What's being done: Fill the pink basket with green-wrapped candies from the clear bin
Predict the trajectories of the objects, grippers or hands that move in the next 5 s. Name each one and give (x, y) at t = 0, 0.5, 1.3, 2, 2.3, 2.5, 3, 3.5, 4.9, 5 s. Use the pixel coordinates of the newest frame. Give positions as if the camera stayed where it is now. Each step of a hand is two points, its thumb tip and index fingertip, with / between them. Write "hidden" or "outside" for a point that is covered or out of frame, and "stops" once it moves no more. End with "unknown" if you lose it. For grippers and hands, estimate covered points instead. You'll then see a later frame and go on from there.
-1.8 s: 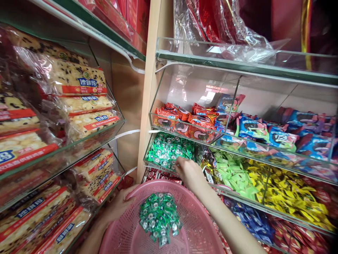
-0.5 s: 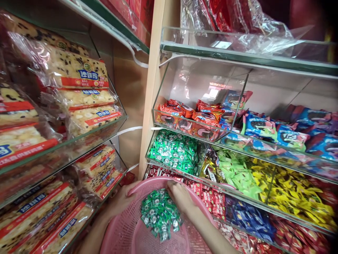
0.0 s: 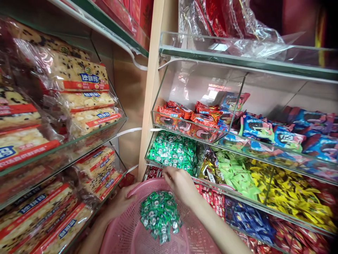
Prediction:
right hand: (167, 173)/(164, 177) (172, 164)/(163, 161) (166, 190)/(162, 194) (174, 201)/(169, 197) (166, 202)/(168, 198) (165, 180)/(168, 183) (179, 155)/(180, 159) (181, 154)/(181, 161) (174, 198)/(175, 205) (173, 197)/(175, 205)

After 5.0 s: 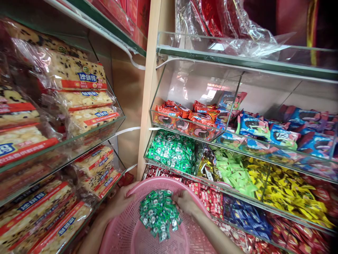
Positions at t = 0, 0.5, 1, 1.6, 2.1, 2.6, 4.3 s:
green-wrapped candy: hidden hidden hidden (176, 159) (154, 186) (167, 188) hidden
right hand: (172, 195)/(174, 204) (170, 202)/(172, 201) (173, 163)/(174, 162) (178, 161)/(177, 164) (160, 186)/(157, 190) (174, 188)/(171, 192) (161, 173)/(161, 169)

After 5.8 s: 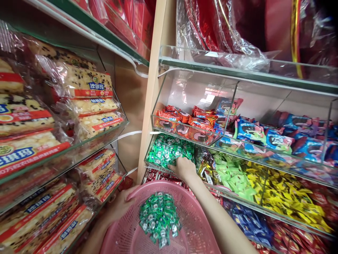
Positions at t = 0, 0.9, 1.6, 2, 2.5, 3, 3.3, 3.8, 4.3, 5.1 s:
green-wrapped candy: hidden hidden hidden hidden hidden (179, 162) (178, 161) (154, 193) hidden hidden
left hand: (138, 198)/(145, 186) (137, 197)/(138, 198) stops
right hand: (169, 165)/(176, 165) (162, 190)/(162, 193) (171, 192)/(170, 194) (164, 192)/(167, 194) (184, 166)/(184, 164) (181, 165)/(182, 159) (179, 162)/(181, 159) (156, 194)/(156, 193) (156, 204)/(156, 202) (159, 206)/(160, 207)

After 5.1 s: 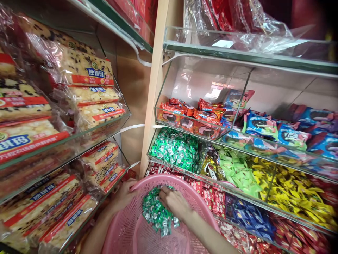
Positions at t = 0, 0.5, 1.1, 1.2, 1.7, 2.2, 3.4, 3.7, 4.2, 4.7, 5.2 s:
handful of green-wrapped candies: (160, 206) (158, 207) (158, 206) (157, 206) (157, 205) (159, 205) (156, 200) (157, 199) hidden hidden hidden
right hand: (161, 198)/(162, 199) (161, 207)/(162, 209) (156, 224)/(161, 212) (156, 235)/(161, 216) (155, 216)/(160, 207) (163, 243)/(170, 223) (149, 215)/(157, 205) (150, 213)/(158, 204) unknown

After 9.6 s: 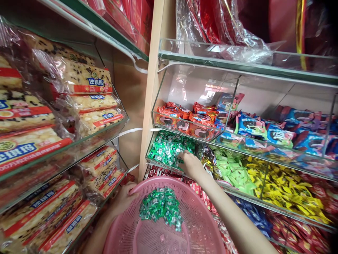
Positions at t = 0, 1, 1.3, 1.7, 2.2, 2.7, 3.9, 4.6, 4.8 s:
right hand: (182, 164)/(179, 159) (166, 205)/(165, 209) (166, 204)/(166, 208) (159, 218)/(163, 209) (163, 213)/(165, 203) (164, 211)/(164, 197) (172, 217)/(177, 212) (178, 212)/(182, 208) (176, 219)/(181, 214)

